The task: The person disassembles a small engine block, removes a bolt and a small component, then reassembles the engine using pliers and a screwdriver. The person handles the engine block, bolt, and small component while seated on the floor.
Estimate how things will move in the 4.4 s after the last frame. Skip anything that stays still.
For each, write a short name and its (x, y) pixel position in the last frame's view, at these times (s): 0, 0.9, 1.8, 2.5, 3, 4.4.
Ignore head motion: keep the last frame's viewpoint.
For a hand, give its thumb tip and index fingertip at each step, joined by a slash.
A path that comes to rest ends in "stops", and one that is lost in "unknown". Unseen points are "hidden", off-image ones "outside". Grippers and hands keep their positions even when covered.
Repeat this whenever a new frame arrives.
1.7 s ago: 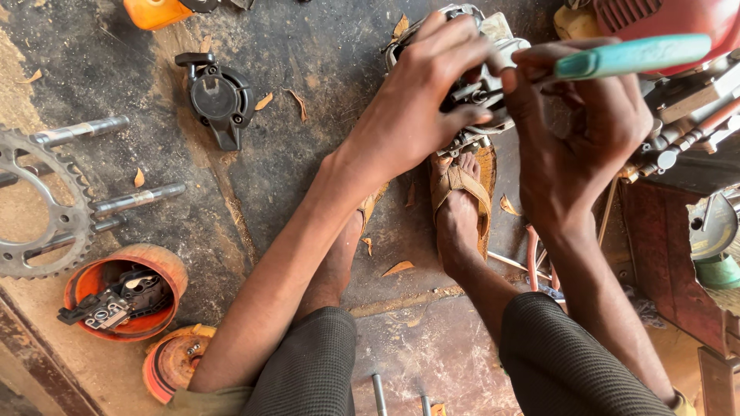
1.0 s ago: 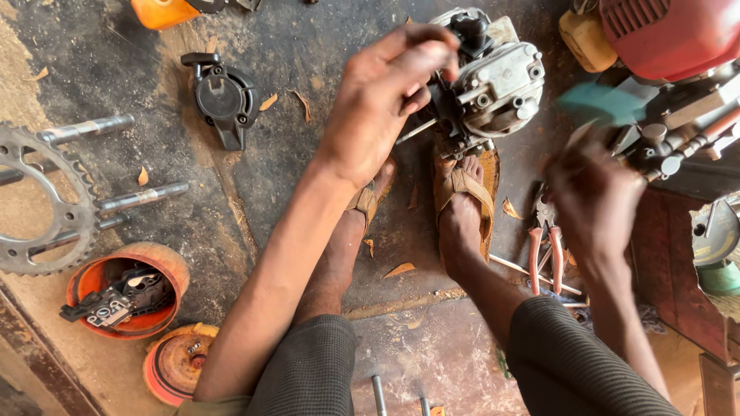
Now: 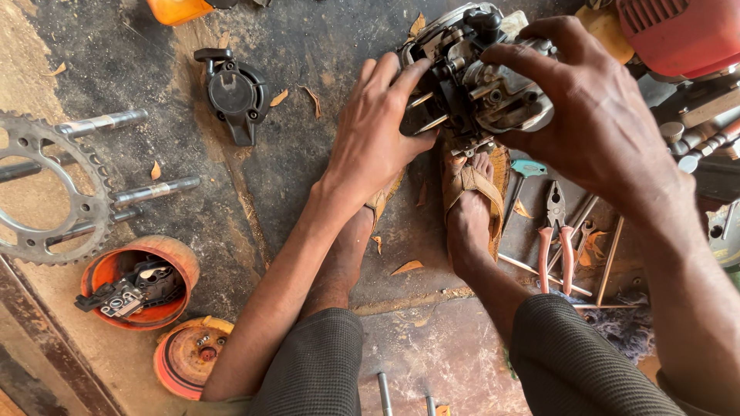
silver metal valve cover: (512, 90) (644, 32) (623, 127) (622, 163) (644, 127) (650, 118)
left hand: (427, 142)/(420, 60) (433, 137)/(413, 61) (417, 147)/(385, 92) (402, 168)/(395, 158) (401, 165)/(394, 160) (403, 157)/(396, 153)
right hand: (492, 133)/(486, 51) (576, 107)/(618, 44) (723, 95)/(602, 91) (699, 119)/(550, 144) (719, 115)/(651, 92) (715, 103)/(640, 99)

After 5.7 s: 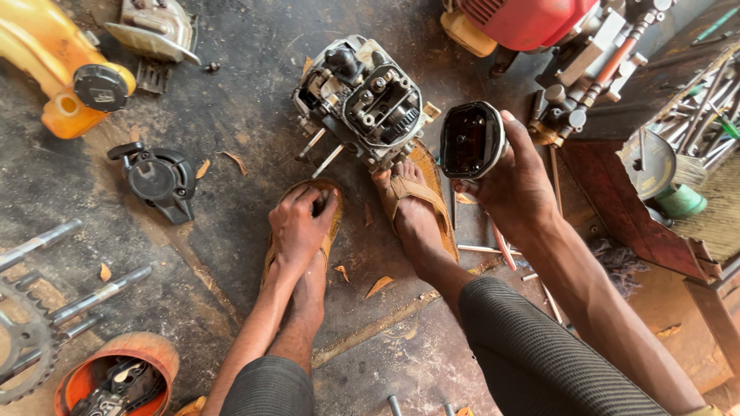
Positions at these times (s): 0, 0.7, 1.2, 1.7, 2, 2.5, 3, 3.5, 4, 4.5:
silver metal valve cover: (472, 141) (470, 136) (464, 136) (446, 91) (395, 107) (431, 61) (388, 101) (367, 116) (363, 123) (358, 125)
right hand: (508, 116)/(466, 127) (505, 115)/(476, 117) (497, 119)/(475, 116) (440, 126)/(461, 49) (398, 149)/(395, 48) (430, 83)/(440, 10) (391, 134)/(387, 47) (383, 156)/(351, 80) (378, 159)/(338, 90) (372, 163)/(333, 102)

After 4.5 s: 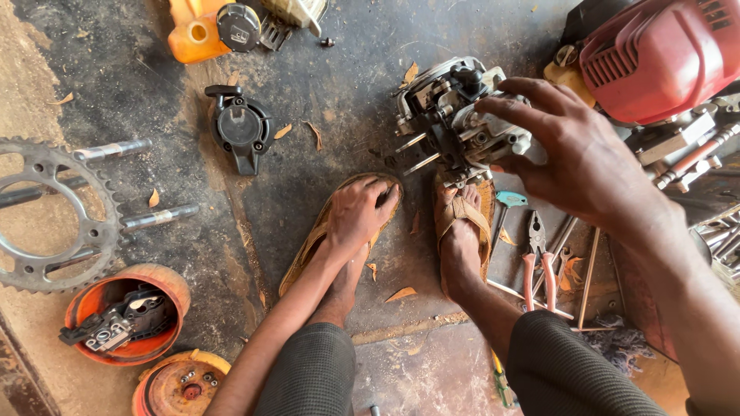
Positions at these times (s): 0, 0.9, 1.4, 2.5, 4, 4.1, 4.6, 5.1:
small dark bolt: hidden (480, 159) (512, 134) hidden (546, 92) (533, 97) (529, 97) (524, 101)
left hand: (395, 190)/(390, 186) (471, 176)/(498, 105) (427, 140)/(445, 103) (370, 190)/(370, 174) (429, 222)/(432, 194) (429, 221)/(432, 193) (428, 219)/(430, 191) (428, 213)/(429, 191)
right hand: (492, 169)/(482, 101) (510, 182)/(510, 140) (523, 139)/(527, 121) (460, 144)/(449, 113) (563, 105)/(570, 84) (552, 106)/(559, 88) (545, 109)/(548, 93) (565, 120)/(571, 110)

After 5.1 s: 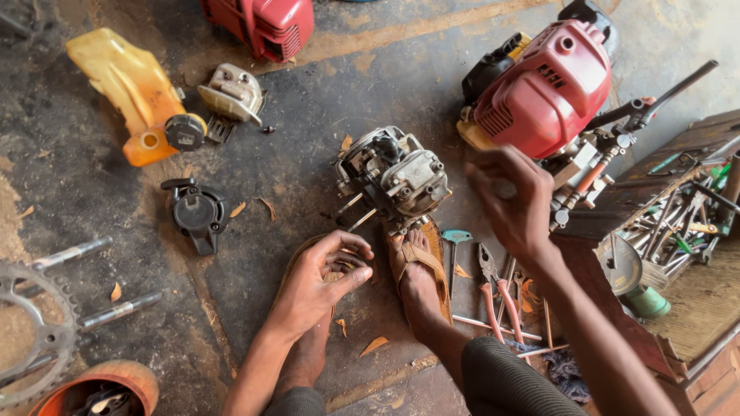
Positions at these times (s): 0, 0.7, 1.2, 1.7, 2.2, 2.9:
teal T-handle hex wrench: (456, 246) (532, 187) (453, 149) (438, 155) (453, 182) (444, 164)
left hand: (371, 275)/(370, 255) (392, 221)/(397, 207) (426, 191)/(435, 169) (424, 188)/(429, 171) (431, 199)/(434, 187) (428, 189)/(425, 186)
right hand: (469, 179)/(472, 170) (529, 196)/(529, 181) (474, 157)/(468, 130) (456, 161)/(445, 142) (447, 182)/(446, 127) (482, 154)/(483, 146)

